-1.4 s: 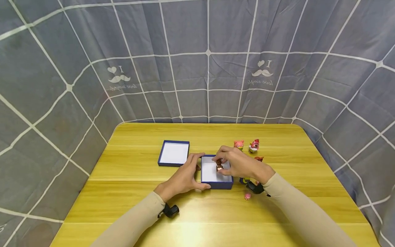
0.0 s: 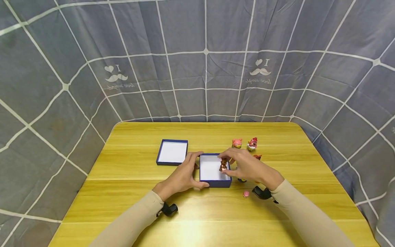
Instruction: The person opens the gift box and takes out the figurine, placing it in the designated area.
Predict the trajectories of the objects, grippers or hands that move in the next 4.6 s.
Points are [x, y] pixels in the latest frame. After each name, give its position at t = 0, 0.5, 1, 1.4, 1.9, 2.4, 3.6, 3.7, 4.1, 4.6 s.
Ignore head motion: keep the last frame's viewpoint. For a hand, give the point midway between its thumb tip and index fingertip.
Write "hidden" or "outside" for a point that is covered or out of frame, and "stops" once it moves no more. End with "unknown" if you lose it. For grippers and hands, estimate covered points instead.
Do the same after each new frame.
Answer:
small brown figurine: [223, 165] [228, 166] [236, 169] [240, 172] [246, 175] [252, 177] [258, 186] [259, 186] [261, 189] [261, 191]
right hand: [219, 165] [224, 167] [230, 171] [235, 172] [241, 174] [246, 175] [254, 183] [254, 184] [257, 186] [258, 188]

